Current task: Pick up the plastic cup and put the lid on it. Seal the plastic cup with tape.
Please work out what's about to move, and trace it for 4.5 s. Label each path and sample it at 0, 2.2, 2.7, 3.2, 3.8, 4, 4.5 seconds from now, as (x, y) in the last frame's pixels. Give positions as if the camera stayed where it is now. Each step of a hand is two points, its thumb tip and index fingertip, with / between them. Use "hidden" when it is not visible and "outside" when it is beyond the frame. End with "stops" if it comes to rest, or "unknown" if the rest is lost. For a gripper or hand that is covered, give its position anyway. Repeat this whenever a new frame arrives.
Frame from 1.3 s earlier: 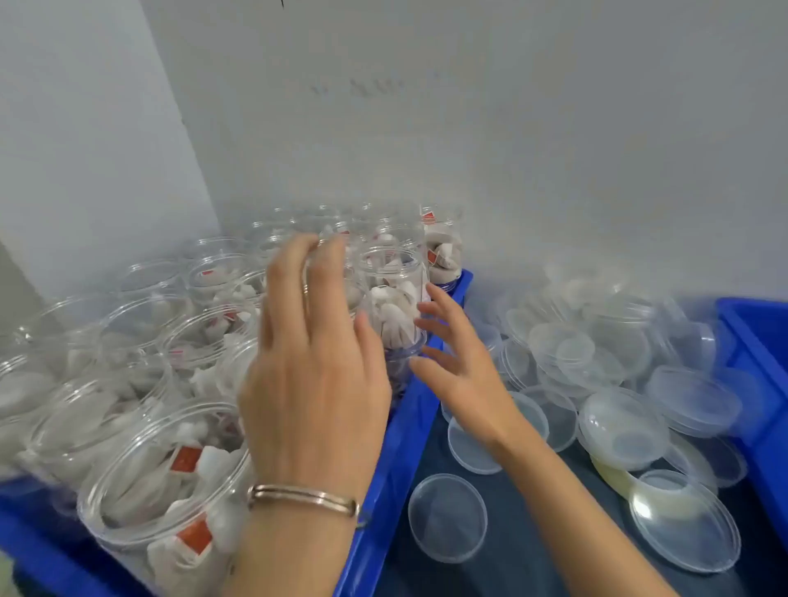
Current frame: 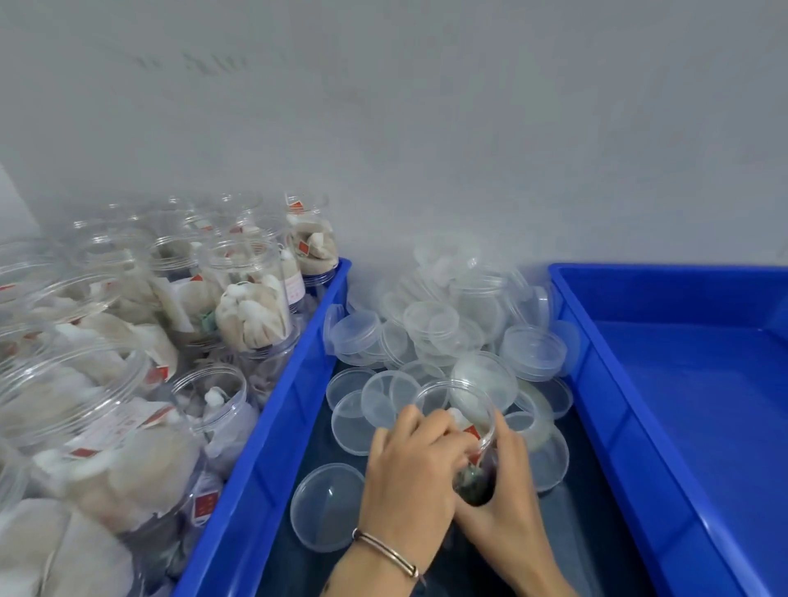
clear plastic cup of tea bags: (465, 446) hidden hidden (443, 472) stops
translucent round plastic lid: hidden (439, 447) (428, 447) (437, 443) (436, 428) stops
roll of yellowish clear tape: (527, 416) (527, 416) (527, 416) (527, 416) (537, 391) (543, 383) (528, 417)
right hand: (438, 486)/(472, 404) (408, 489)/(386, 458) (391, 481)/(391, 459) (514, 391)/(504, 362) (576, 374)/(552, 412) (552, 416)/(530, 410) (520, 482)/(506, 442)

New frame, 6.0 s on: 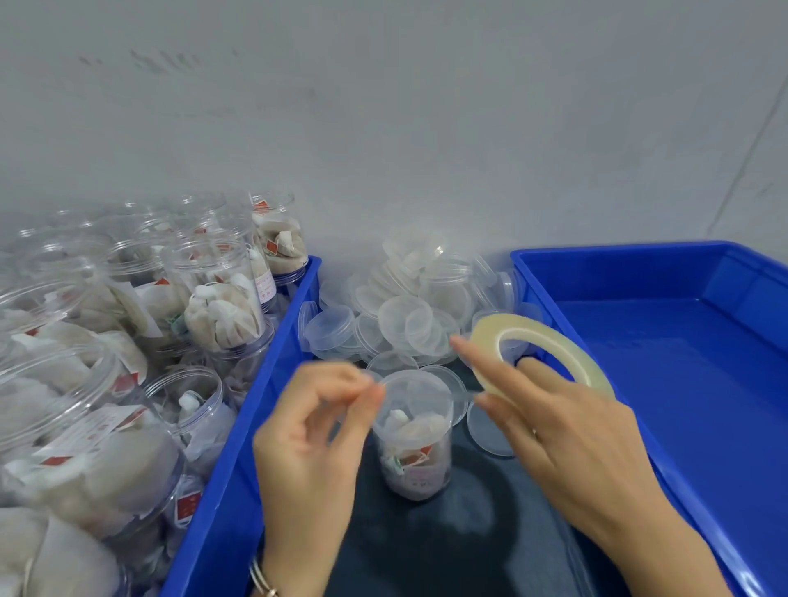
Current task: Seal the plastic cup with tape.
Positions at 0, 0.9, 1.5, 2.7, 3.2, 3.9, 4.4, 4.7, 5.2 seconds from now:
clear plastic cup of tea bags: (415, 443) (413, 442) (411, 437) (398, 438) (399, 426) (391, 440) hidden hidden hidden
translucent round plastic lid: (412, 405) (409, 407) (408, 402) (396, 404) (397, 399) (398, 401) hidden hidden hidden
roll of yellowish clear tape: (542, 367) (521, 400) (504, 392) (473, 347) (470, 358) (498, 360) (464, 361) (476, 357) (466, 357)
left hand: (392, 403)/(387, 421) (387, 449)/(388, 458) (384, 436)/(365, 406) (423, 470)/(387, 395) (415, 457)/(380, 356) (419, 445)/(422, 365) (449, 397)/(435, 384) (446, 387)/(426, 369) (442, 384)/(430, 373)
right hand: (481, 402)/(455, 344) (462, 433)/(444, 394) (450, 413)/(436, 393) (451, 376)/(470, 377) (450, 394)/(449, 384) (487, 393)/(508, 397) (445, 387)/(465, 392) (455, 388)/(469, 390) (443, 381)/(463, 389)

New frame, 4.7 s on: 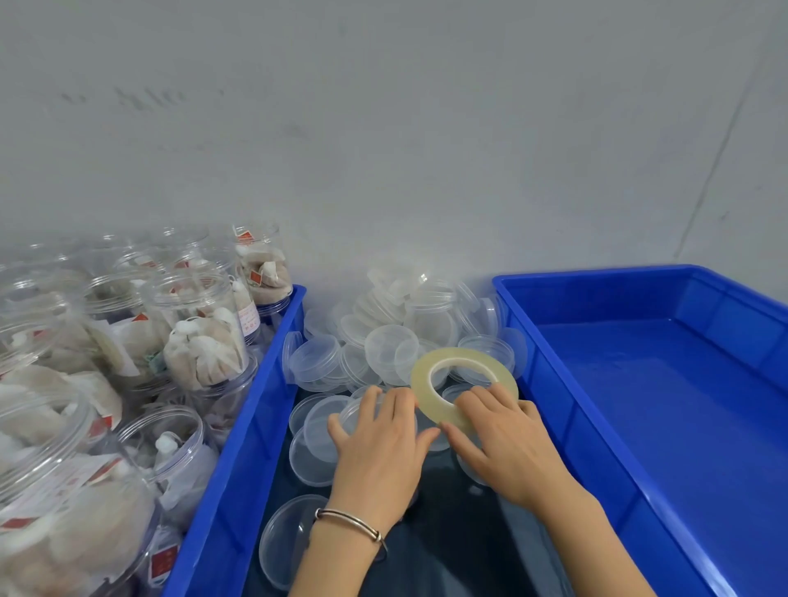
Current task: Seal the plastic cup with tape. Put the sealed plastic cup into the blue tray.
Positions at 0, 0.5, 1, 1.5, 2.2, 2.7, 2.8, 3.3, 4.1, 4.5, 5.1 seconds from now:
clear plastic cup of tea bags: hidden hidden hidden hidden (387, 470) (420, 355) (467, 318) (555, 326) (527, 310) stops
translucent round plastic lid: hidden hidden hidden hidden (373, 421) (414, 341) (459, 297) (554, 305) (529, 288) stops
roll of yellowish clear tape: (463, 386) (453, 387) (454, 386) (470, 394) (437, 417) (427, 468) (427, 468) (427, 468) (427, 468) (427, 468) (419, 467)
clear plastic cup of tea bags: (197, 334) (197, 334) (197, 334) (197, 334) (197, 334) (197, 334) (197, 334) (197, 334) (197, 334) (197, 334) (295, 330)
left hand: (433, 419)/(414, 401) (430, 416)/(418, 405) (429, 427)/(419, 419) (421, 439)/(417, 429) (405, 431)/(385, 393) (451, 350)/(438, 293) (488, 335)/(471, 253) (523, 457)/(499, 403) (382, 355)/(376, 315) (217, 325)/(180, 260) (306, 331)/(292, 327)
right hand: (443, 420)/(456, 421) (430, 413)/(451, 419) (432, 413)/(452, 419) (430, 415)/(456, 431) (409, 445)/(425, 448) (401, 368)/(422, 302) (441, 329)/(473, 271) (526, 322)/(561, 324) (434, 269)/(438, 226) (247, 374)/(270, 306) (376, 491)/(393, 423)

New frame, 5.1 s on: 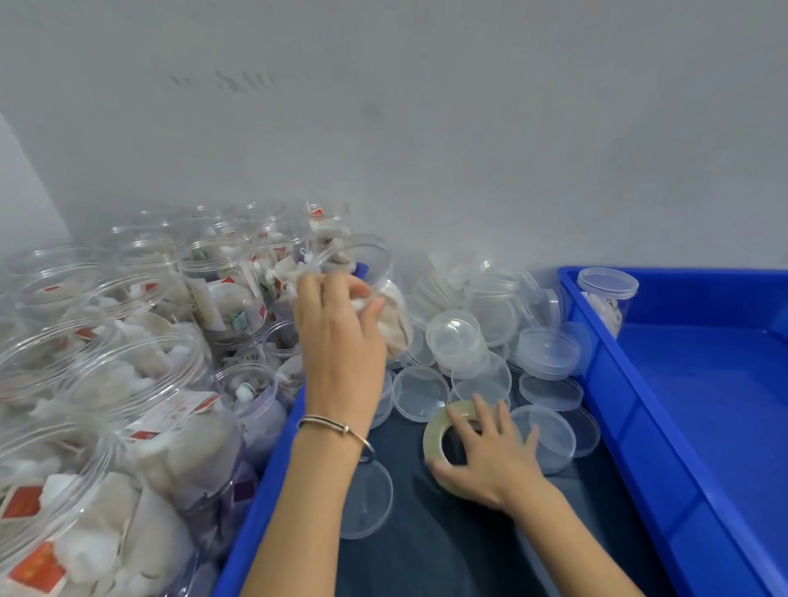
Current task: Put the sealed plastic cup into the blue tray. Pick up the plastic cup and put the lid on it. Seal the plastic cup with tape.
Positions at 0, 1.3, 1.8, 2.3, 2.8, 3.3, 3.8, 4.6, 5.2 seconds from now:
roll of yellowish clear tape: (470, 448) (530, 554) (530, 554) (530, 554) (531, 551) (577, 453) (559, 428) (565, 420) (570, 398)
clear plastic cup of tea bags: (367, 302) (452, 423) (456, 427) (464, 434) (478, 446) stops
translucent round plastic lid: (542, 439) (445, 386) (449, 396) (454, 413) (463, 400) stops
left hand: (380, 303)/(368, 298) (478, 435)/(446, 372) unknown
right hand: (427, 463)/(447, 403) (417, 382)/(425, 342) (411, 416)/(447, 381) (408, 422)/(413, 368) outside (586, 475)/(590, 492) (531, 467)/(543, 443) (515, 456)/(502, 400) (537, 423)/(531, 358)

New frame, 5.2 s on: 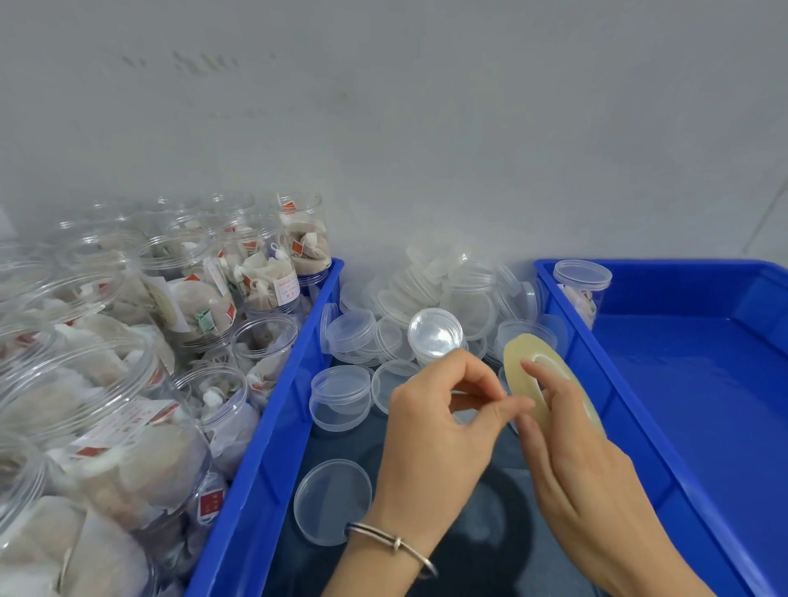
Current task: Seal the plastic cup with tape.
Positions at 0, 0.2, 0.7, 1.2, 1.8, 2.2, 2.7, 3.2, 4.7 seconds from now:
roll of yellowish clear tape: (548, 391) (521, 396) (549, 413) (550, 404) (536, 395) (536, 393) (526, 388) (520, 355) (492, 346)
clear plastic cup of tea bags: (455, 452) (455, 452) (455, 452) (443, 439) (447, 440) (447, 419) (435, 409) (430, 425) (431, 426)
translucent round plastic lid: (439, 400) (439, 400) (439, 400) (441, 404) (444, 400) (447, 386) (432, 376) (429, 395) (431, 388)
left hand: (535, 395)/(504, 396) (514, 346)/(481, 354) (414, 471)/(398, 478) (418, 446)/(406, 457) (423, 431)/(418, 393) (476, 444)/(438, 381) (458, 424)/(422, 368) (432, 456)/(412, 394) (435, 427)/(446, 354)
right hand: (516, 422)/(509, 354) (542, 417)/(524, 337) (512, 455)/(489, 402) (513, 435)/(493, 385) (501, 416)/(484, 388) (489, 406)/(481, 380) (514, 419)/(520, 420) (497, 380)/(511, 380) (472, 374)/(490, 371)

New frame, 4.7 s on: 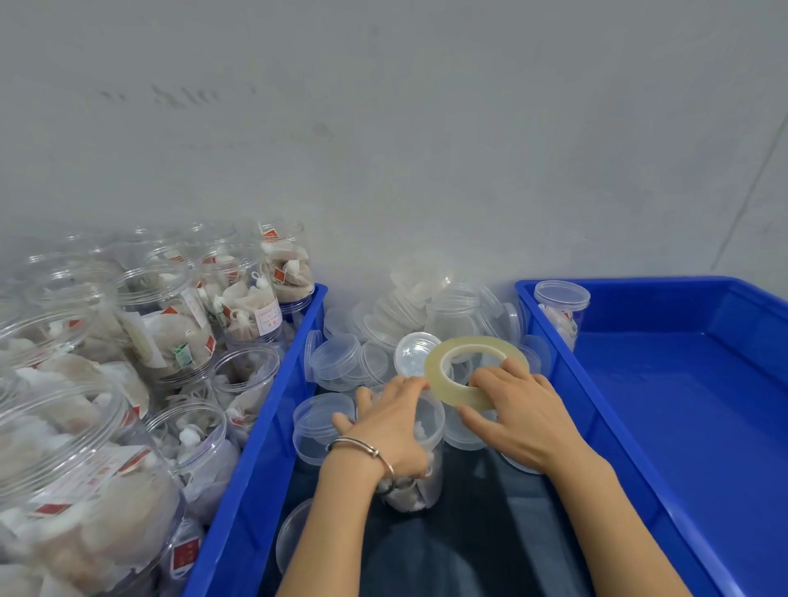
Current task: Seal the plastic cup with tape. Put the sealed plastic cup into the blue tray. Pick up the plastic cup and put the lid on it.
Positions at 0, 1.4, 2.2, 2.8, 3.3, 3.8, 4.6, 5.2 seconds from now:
roll of yellowish clear tape: (477, 372) (481, 383) (506, 419) (488, 456) stops
clear plastic cup of tea bags: (416, 462) hidden (424, 452) (465, 340) (602, 328) (587, 348) stops
translucent round plastic lid: (416, 418) (396, 408) (430, 361) (459, 321) (602, 303) (590, 324) stops
clear plastic cup of tea bags: (244, 302) (244, 302) (244, 302) (244, 302) (244, 302) (244, 302) (237, 284) (384, 447)
left hand: (421, 458)/(431, 382) (452, 404)/(428, 384) (415, 379)/(404, 371) (490, 333)/(465, 297) (632, 339)/(612, 321) (535, 336)/(515, 294) (254, 280)/(244, 265) (404, 438)/(398, 435)
right hand: (458, 401)/(475, 397) (453, 402)/(471, 409) (475, 442)/(508, 472) (436, 370)/(478, 296) unknown

